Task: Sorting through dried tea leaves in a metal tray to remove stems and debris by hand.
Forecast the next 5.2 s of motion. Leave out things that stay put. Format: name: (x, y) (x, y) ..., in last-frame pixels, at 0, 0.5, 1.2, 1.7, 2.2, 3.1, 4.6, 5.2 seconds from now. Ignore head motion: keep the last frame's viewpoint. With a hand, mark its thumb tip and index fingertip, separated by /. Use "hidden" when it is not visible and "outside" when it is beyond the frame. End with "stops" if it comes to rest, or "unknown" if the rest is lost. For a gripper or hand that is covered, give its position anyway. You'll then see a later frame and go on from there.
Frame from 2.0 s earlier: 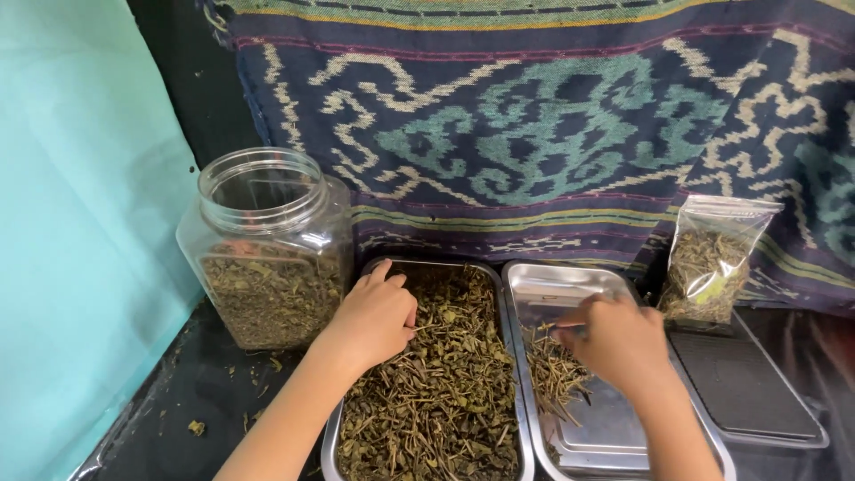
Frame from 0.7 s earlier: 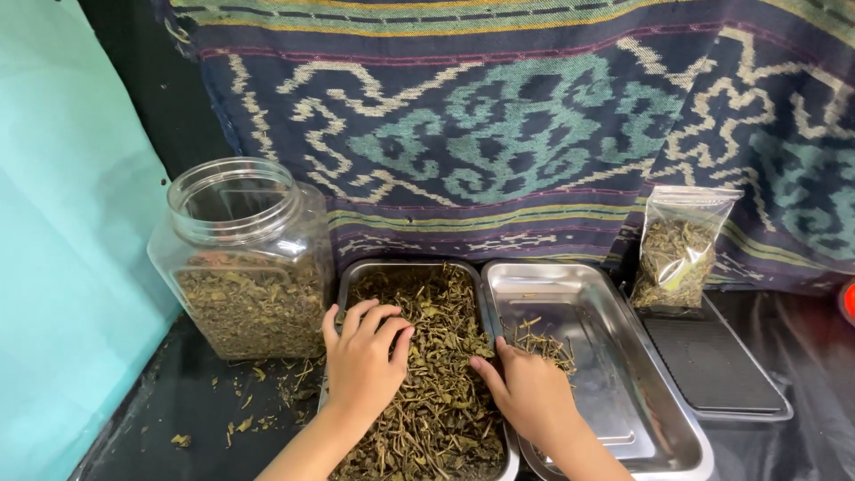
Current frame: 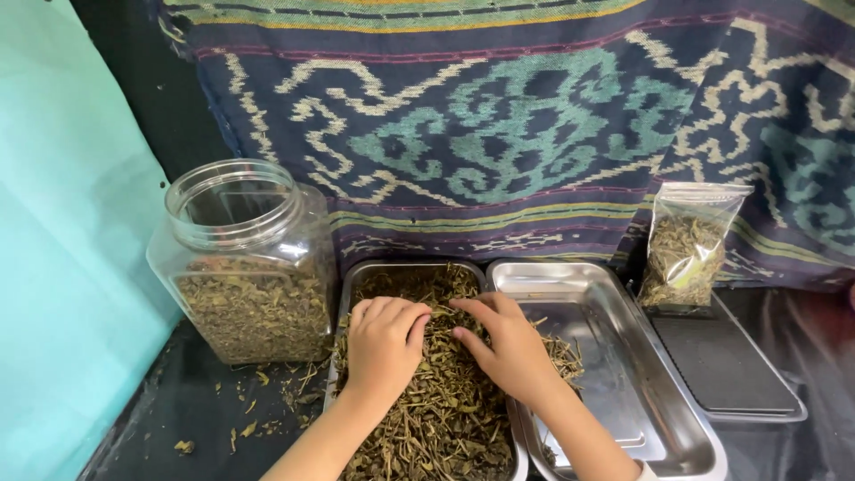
thin tea stem: hidden hidden hidden hidden hidden hidden (447, 347) (525, 319)
left hand: (426, 316)/(429, 309) (432, 315)/(432, 311) (395, 356)/(387, 340) (387, 363)/(383, 365) (391, 343)/(390, 353) (405, 343)/(401, 331) (436, 353)/(429, 341) (388, 371)/(379, 361)
right hand: (455, 329)/(452, 301) (464, 323)/(461, 314) (538, 332)/(536, 315) (454, 359)/(449, 349) (449, 347)/(442, 335) (494, 335)/(488, 326) (461, 349)/(455, 344) (552, 324)/(543, 317)

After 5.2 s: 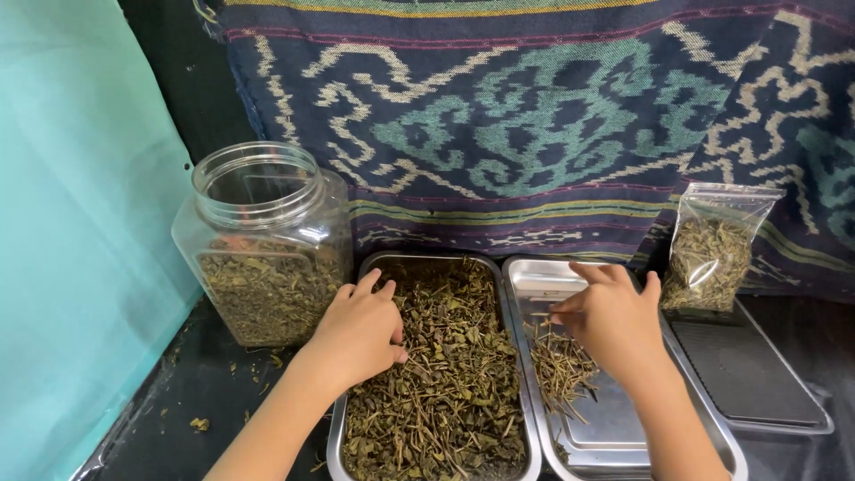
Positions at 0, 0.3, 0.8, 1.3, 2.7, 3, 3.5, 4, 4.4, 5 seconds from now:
left hand: (402, 359)/(394, 349) (404, 372)/(395, 352) (407, 352)/(402, 369) (421, 345)/(409, 360) (401, 343)/(399, 346) (404, 346)/(410, 322) (401, 354)/(403, 339) (401, 329)/(404, 332) (424, 332)/(430, 328) (435, 327)/(439, 315)
right hand: (569, 321)/(561, 314) (569, 346)/(566, 351) (522, 357)/(516, 351) (475, 353)/(468, 323) (554, 334)/(551, 331) (495, 332)/(487, 311) (495, 335)/(498, 334) (563, 342)/(558, 337) (517, 338)/(514, 314) (486, 334)/(483, 323)

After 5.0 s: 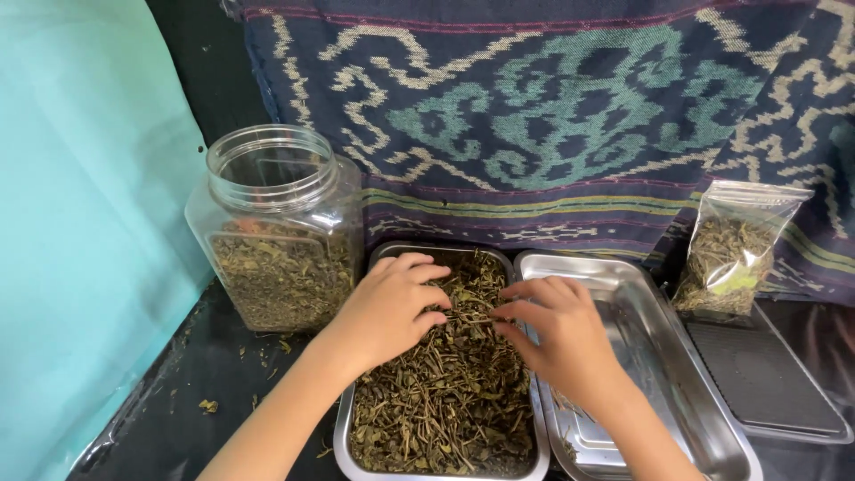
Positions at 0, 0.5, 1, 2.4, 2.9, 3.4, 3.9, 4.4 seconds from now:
thin tea stem: (474, 303) (572, 296) hidden hidden hidden hidden hidden hidden
left hand: (446, 319)/(450, 306) (415, 332)/(413, 335) (413, 332)/(412, 318) (454, 328)/(449, 311) (441, 317)/(436, 297) (454, 322)/(458, 306) (450, 332)/(466, 311) (451, 333)/(465, 313)
right hand: (498, 328)/(495, 316) (577, 309)/(571, 299) (589, 358)/(587, 344) (521, 315)/(517, 316) (590, 330)/(587, 330) (501, 317)/(498, 307) (501, 326)/(493, 309) (507, 319)/(502, 313)

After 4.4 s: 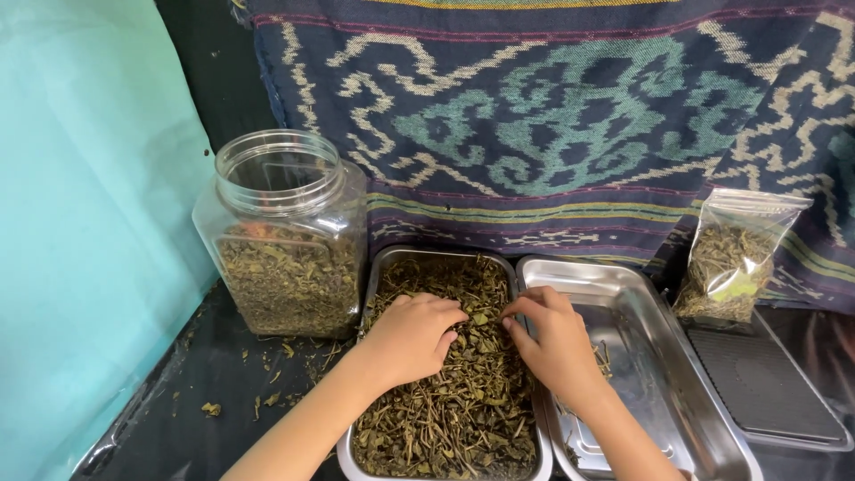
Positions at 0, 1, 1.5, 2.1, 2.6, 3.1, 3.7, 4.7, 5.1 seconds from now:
left hand: (454, 337)/(468, 316) (443, 326)/(444, 314) (438, 326)/(440, 309) (443, 325)/(445, 312) (439, 318)/(441, 303) (435, 315)/(441, 296) (438, 322)/(436, 323) (467, 354)/(460, 339) (456, 323)/(451, 327)
right hand: (510, 322)/(504, 316) (550, 301)/(548, 301) (602, 333)/(589, 337) (504, 330)/(503, 321) (540, 312)/(539, 308) (608, 347)/(610, 356) (510, 332)/(502, 324) (504, 320)/(501, 302) (503, 321)/(500, 308)

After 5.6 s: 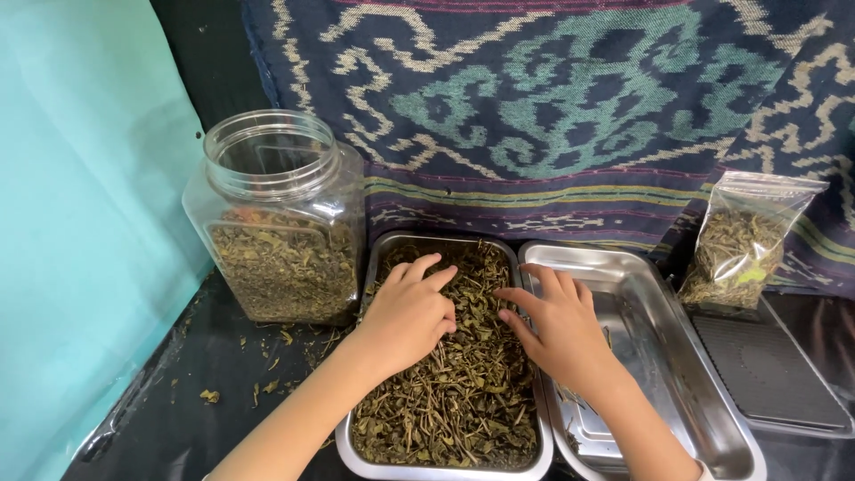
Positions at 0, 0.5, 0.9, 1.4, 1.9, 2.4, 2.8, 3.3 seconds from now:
green dried tea leaf: hidden hidden hidden (480, 302) (496, 299) (458, 254) (355, 180) (264, 152)
left hand: (453, 329)/(445, 329) (482, 334)/(482, 333) (487, 342)/(473, 326) (478, 307)/(472, 309) (498, 305)/(503, 291) (462, 259)/(465, 253) (358, 183)/(352, 175) (253, 161)/(265, 144)
right hand: (503, 312)/(501, 298) (502, 315)/(500, 300) (497, 316)/(499, 304) (496, 316)/(494, 305) (482, 323)/(473, 317) (504, 313)/(510, 297) (494, 321)/(493, 314) (490, 322)/(489, 315)

